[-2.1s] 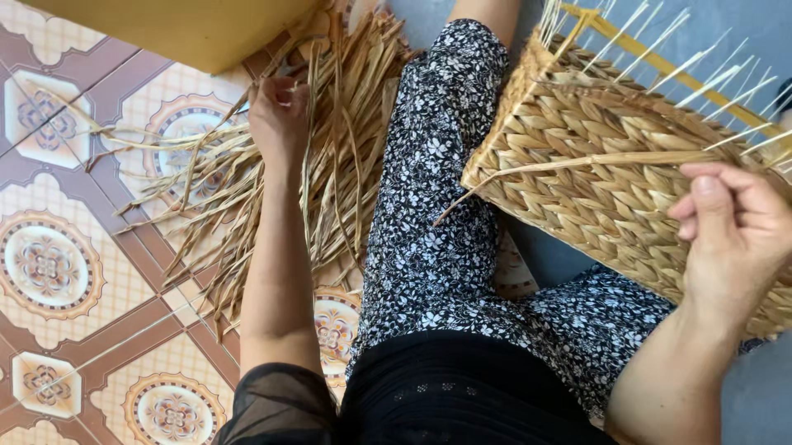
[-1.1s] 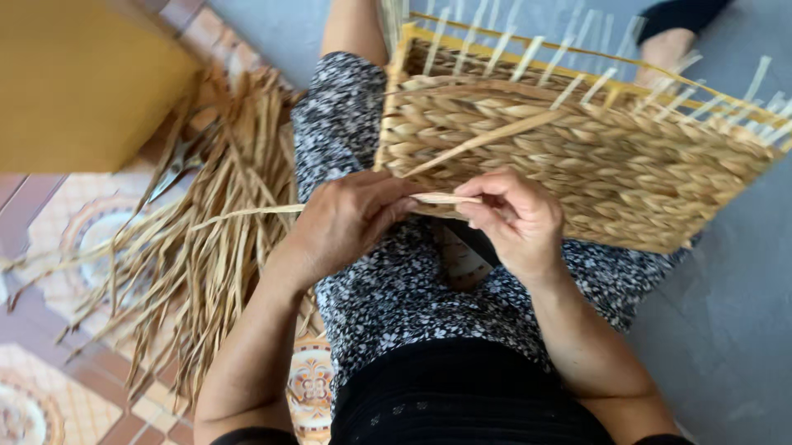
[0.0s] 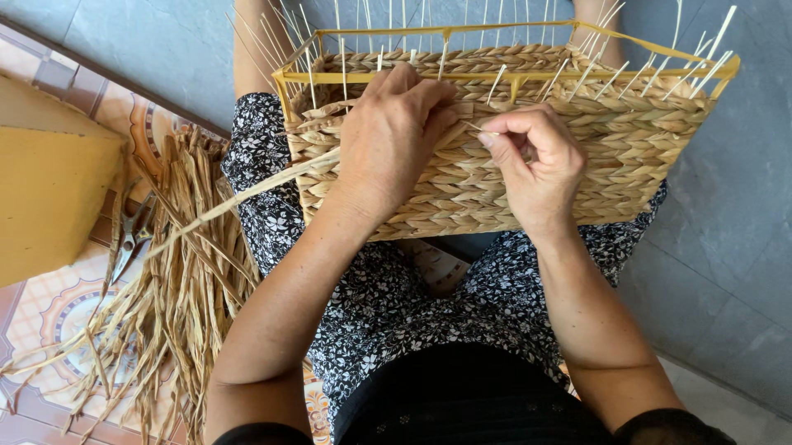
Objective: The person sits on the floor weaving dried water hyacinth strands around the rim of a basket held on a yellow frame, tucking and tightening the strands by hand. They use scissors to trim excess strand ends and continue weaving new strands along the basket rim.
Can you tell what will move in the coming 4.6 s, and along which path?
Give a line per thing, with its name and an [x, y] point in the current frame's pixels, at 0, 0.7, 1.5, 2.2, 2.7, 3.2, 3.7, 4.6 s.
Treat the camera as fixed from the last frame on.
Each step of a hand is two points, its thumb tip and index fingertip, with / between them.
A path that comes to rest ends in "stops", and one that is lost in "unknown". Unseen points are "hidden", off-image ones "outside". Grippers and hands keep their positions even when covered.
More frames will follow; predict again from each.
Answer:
long pale water hyacinth strand: [297, 173] [297, 164] [292, 173] [277, 186] [362, 162] [295, 200] [240, 160] [375, 16]
brown water hyacinth strand: hidden hidden [360, 136] outside [254, 159] [282, 121] [244, 147] [433, 18]
left hand: [458, 114]/[443, 98] [427, 138]/[449, 93] [527, 287]/[503, 253] [420, 89]/[425, 87] [364, 115]/[359, 120] [396, 109]/[394, 107] [401, 90]/[385, 90] [404, 100]/[404, 100]
right hand: [485, 130]/[491, 130] [475, 75]/[477, 76] [445, 94]/[452, 91] [459, 76]/[459, 75] [442, 85]/[443, 85] [439, 81]/[444, 80] [414, 117]/[411, 98] [431, 88]/[432, 84]

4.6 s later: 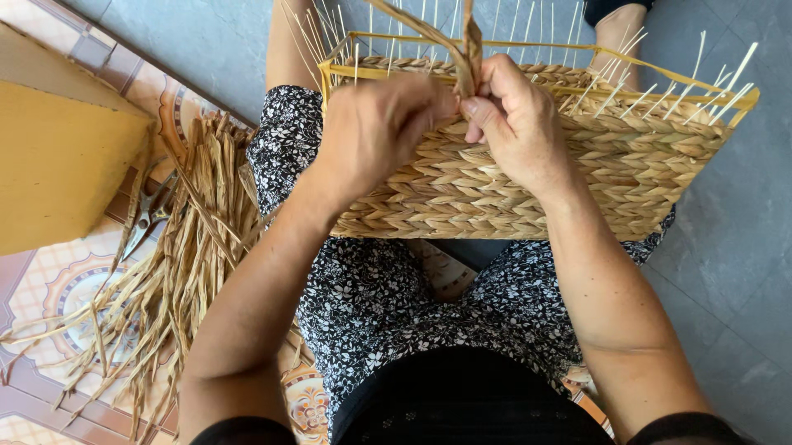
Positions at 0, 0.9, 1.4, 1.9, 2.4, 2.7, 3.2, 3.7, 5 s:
woven basket on yellow frame: [526, 142] [528, 142] [530, 141] [530, 138] [529, 139] [532, 139] [526, 143] [497, 148] [497, 148]
long pale water hyacinth strand: [415, 25] [257, 178] [270, 171] [260, 175] [262, 170] [254, 237] [318, 183] [390, 149] [390, 149]
brown water hyacinth strand: [471, 31] [404, 124] [368, 88] [331, 51] [449, 45] [299, 109] [329, 128] [259, 123] [259, 123]
tan water hyacinth strand: hidden hidden hidden hidden hidden hidden hidden [166, 162] [222, 173]
left hand: [440, 105]/[440, 106] [380, 115]/[361, 120] [387, 135]/[410, 119] [442, 145]/[405, 124] [425, 86]/[421, 80] [407, 120]/[398, 78] [349, 119]/[345, 132] [154, 162]/[159, 161] [171, 263]/[168, 257]
right hand: [464, 97]/[465, 93] [449, 94]/[458, 95] [467, 87]/[459, 88] [428, 101]/[434, 93] [450, 89]/[451, 83] [429, 94]/[422, 94] [437, 83]/[444, 86] [496, 86]/[500, 76] [412, 179]/[401, 151]

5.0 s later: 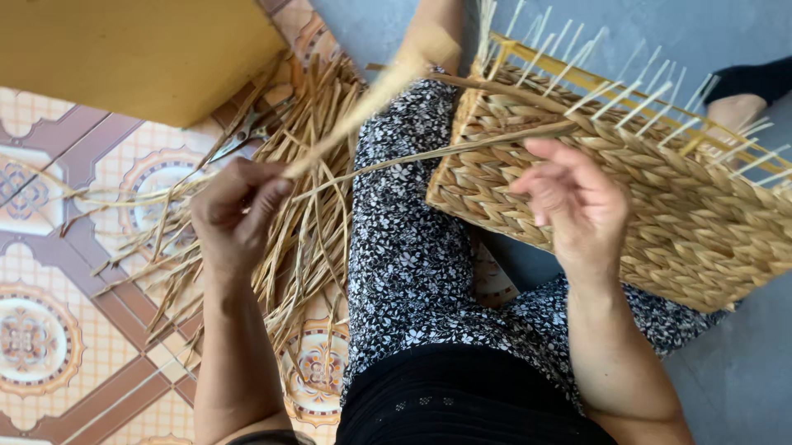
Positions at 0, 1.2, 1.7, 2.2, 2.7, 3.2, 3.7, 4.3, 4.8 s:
woven basket on yellow frame: [625, 179] [645, 182] [639, 184] [639, 185] [644, 183] stops
long pale water hyacinth strand: [439, 152] [439, 152] [439, 152] [439, 152] [549, 145] [405, 102] [395, 5] [551, 45] [382, 78]
brown water hyacinth strand: [489, 87] [489, 87] [489, 87] [489, 87] [489, 87] [489, 87] [452, 76] [420, 67] hidden
tan water hyacinth strand: [359, 114] [407, 102] [400, 116] [398, 98] [397, 115] [380, 107] [342, 113] [387, 124] [353, 156]
left hand: [285, 177]/[283, 171] [551, 118]/[557, 100] [552, 139]/[557, 119] [544, 122]/[540, 113] [531, 172]/[521, 130] [517, 117]/[521, 106] [549, 109]/[542, 69] [534, 107]/[526, 110] [504, 104]/[474, 107]
right hand: [539, 177]/[535, 149] [573, 119]/[579, 113] [567, 159]/[578, 158] [559, 164]/[571, 163] [581, 92]/[587, 96] [614, 90]/[607, 92] [538, 105]/[546, 103] [556, 100]/[557, 95] [535, 107]/[535, 99]

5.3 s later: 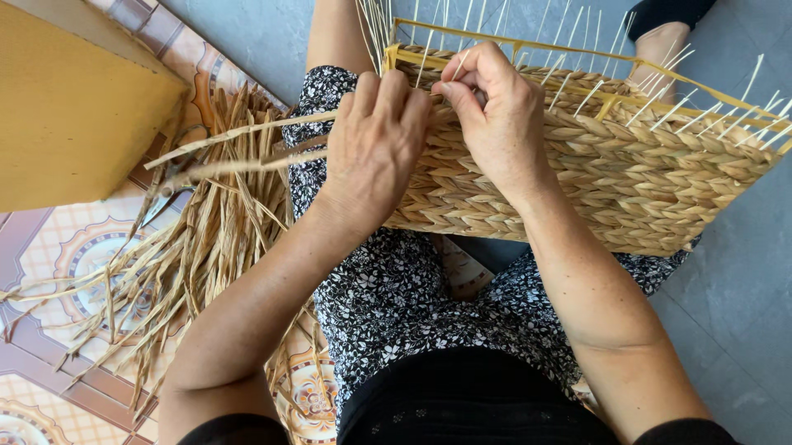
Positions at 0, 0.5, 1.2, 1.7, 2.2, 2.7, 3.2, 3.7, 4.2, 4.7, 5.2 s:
woven basket on yellow frame: [569, 148] [570, 147] [573, 149] [572, 150] [569, 149] [569, 150] [574, 148] [574, 150] [577, 150] [569, 156] [548, 160]
brown water hyacinth strand: hidden hidden [430, 25] [334, 72] [302, 83] hidden hidden hidden hidden hidden hidden
tan water hyacinth strand: [272, 163] [204, 148] [232, 45] [225, 95] [246, 173] [194, 105] [258, 177] [364, 124] [361, 132] stops
left hand: [424, 120]/[416, 108] [403, 95]/[392, 102] [431, 92]/[422, 85] [408, 108]/[383, 52] [398, 126]/[390, 83] [401, 91]/[373, 86] [396, 113]/[374, 110] [388, 70]/[406, 57] [346, 66]/[357, 50] [372, 73]/[374, 68] [354, 67]/[356, 70]
right hand: [446, 80]/[455, 79] [462, 72]/[454, 69] [437, 82]/[446, 69] [422, 82]/[415, 81] [420, 76]/[427, 73] [397, 104]/[393, 78] [407, 80]/[411, 70] [406, 101]/[396, 77] [486, 155]/[473, 150] [489, 174]/[476, 173] outside

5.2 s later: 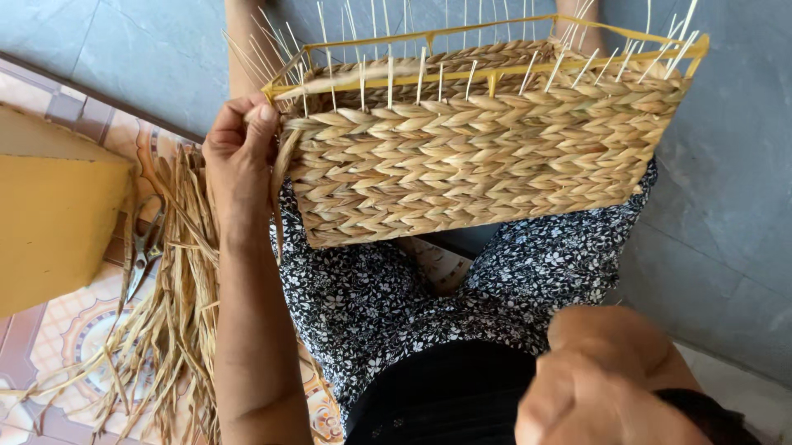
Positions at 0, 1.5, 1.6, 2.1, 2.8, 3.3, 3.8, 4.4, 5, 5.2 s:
woven basket on yellow frame: [476, 138] [503, 117] [501, 117] [500, 116] [487, 121] [395, 183] [404, 163] [407, 168] stops
tan water hyacinth strand: [281, 167] [292, 148] [289, 145] [132, 184] [241, 104] [442, 239] [474, 240] [534, 217] [489, 287] [488, 302]
left hand: [262, 106]/[266, 107] [305, 158]/[270, 133] [297, 156]/[272, 124] [291, 112]/[280, 103] [167, 63]/[184, 56] [230, 206]/[168, 134] [320, 263]/[235, 243] [525, 220]/[515, 215] [564, 214]/[568, 158] [601, 217]/[595, 185]
right hand: [567, 442]/outside [307, 99]/[304, 96] [311, 102]/[308, 98] [308, 102]/[304, 101] [301, 54]/[301, 64] [612, 143]/[619, 125] [583, 166]/[594, 142] [566, 187]/[577, 170] [595, 170]/[613, 161] [600, 168]/[612, 156]

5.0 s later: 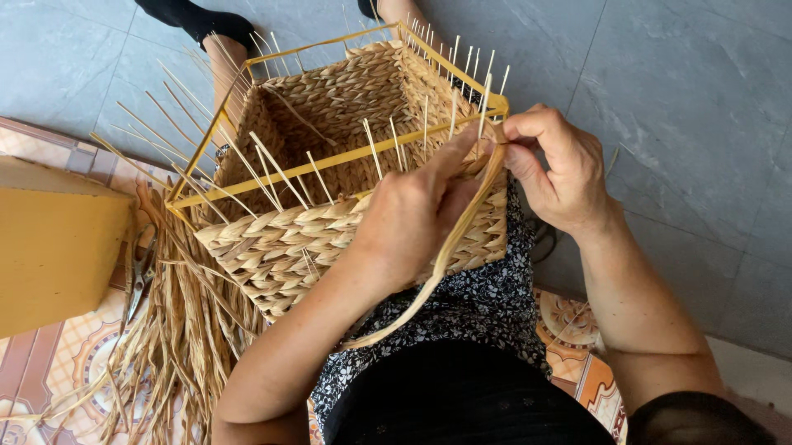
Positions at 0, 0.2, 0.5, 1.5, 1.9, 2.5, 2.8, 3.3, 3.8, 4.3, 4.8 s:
woven basket on yellow frame: [356, 173] [355, 175] [357, 174] [356, 176] [356, 175] [359, 174] [360, 173] [362, 175] [428, 152] stops
tan water hyacinth strand: [439, 272] [439, 285] [270, 247] [315, 249] [303, 252] [288, 261] [287, 257] [279, 262] [427, 211] stops
dried water hyacinth strand: hidden hidden hidden hidden hidden hidden hidden hidden hidden [160, 272] [88, 285]
left hand: [471, 182]/[468, 134] [496, 177]/[487, 150] [478, 215]/[473, 158] [475, 212]/[462, 148] [443, 186]/[447, 167] [437, 187]/[450, 133] [467, 185]/[459, 180] [388, 199]/[378, 205] outside [187, 264]/[180, 279] [81, 328]/[92, 329]
right hand: [501, 143]/[512, 132] [504, 140]/[511, 128] [480, 144]/[483, 136] [487, 130]/[495, 126] [486, 169]/[482, 154] [473, 154]/[471, 146] [480, 141]/[477, 133] [468, 150]/[473, 146] [553, 145]/[553, 139] [558, 160]/[555, 153] [517, 180]/[510, 169]

